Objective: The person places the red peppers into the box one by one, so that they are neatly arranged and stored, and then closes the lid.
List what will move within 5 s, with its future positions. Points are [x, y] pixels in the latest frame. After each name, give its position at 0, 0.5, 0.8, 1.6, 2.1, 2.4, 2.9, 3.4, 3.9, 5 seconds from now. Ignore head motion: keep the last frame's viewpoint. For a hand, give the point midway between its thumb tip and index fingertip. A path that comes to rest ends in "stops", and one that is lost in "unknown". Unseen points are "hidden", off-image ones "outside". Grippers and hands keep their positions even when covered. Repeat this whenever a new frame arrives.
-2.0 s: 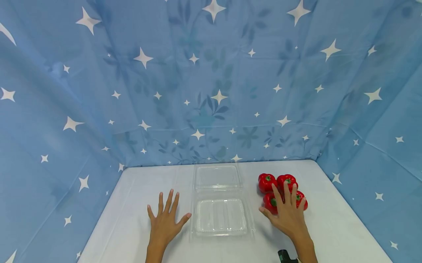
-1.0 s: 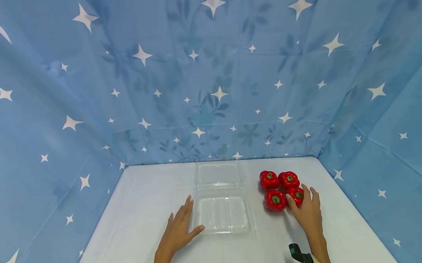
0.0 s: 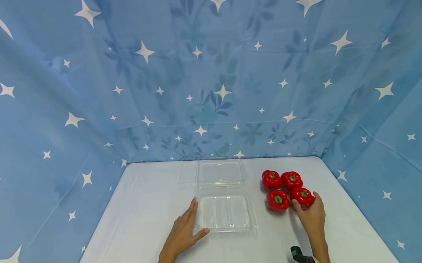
red bell pepper: [302, 197] [309, 197] [310, 192] [278, 186] [250, 189] [235, 196] [220, 201] [215, 201] [212, 198] [210, 199]
right hand: [310, 199] [317, 198] [315, 194] [284, 188] [259, 190] [243, 196] [230, 202] [225, 202] [222, 199] [223, 199]

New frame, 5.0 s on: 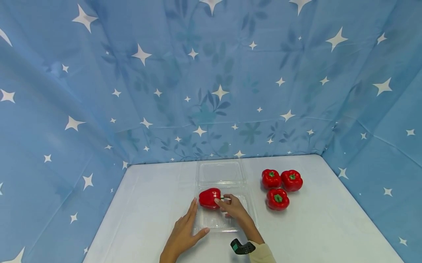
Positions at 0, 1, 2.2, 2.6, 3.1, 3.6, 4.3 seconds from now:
red bell pepper: [278, 199] [278, 199] [277, 199] [277, 197] [277, 199] [276, 196] [260, 193]
right hand: [222, 199] [230, 200] [282, 193] [281, 199] [281, 201] [284, 195] [268, 189]

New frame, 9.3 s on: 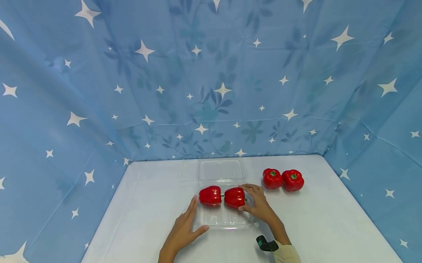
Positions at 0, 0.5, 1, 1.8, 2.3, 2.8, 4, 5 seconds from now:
red bell pepper: [293, 180] [293, 180] [293, 180] [293, 180] [293, 180] [294, 180] [299, 181] [282, 174]
right hand: [242, 198] [243, 198] [247, 196] [294, 179] [298, 184] [298, 183] [305, 181] [292, 176]

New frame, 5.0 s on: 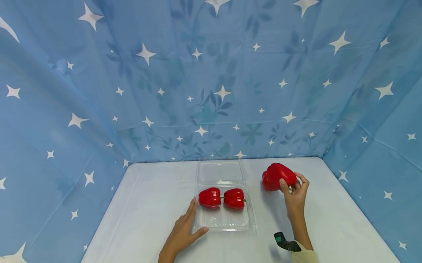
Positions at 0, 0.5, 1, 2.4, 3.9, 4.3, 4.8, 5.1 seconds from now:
red bell pepper: [282, 175] [253, 186] [235, 198] [212, 215] stops
right hand: [291, 177] [262, 188] [243, 200] [218, 216] [218, 214] [219, 214] [221, 214] [226, 210]

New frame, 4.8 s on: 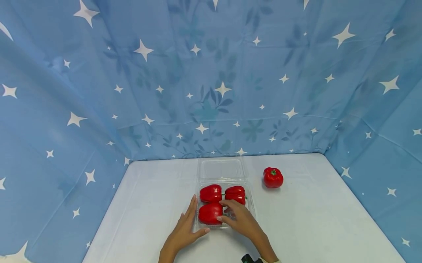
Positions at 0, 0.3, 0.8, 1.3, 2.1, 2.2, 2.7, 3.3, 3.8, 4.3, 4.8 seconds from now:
red bell pepper: [273, 178] [273, 178] [273, 178] [273, 178] [275, 181] [275, 182] [274, 184] [277, 184] [272, 181] [261, 183] [246, 197]
right hand: [221, 212] [227, 208] [254, 190] [274, 182] [280, 183] [281, 183] [278, 185] [282, 183] [279, 183] [268, 186] [254, 198]

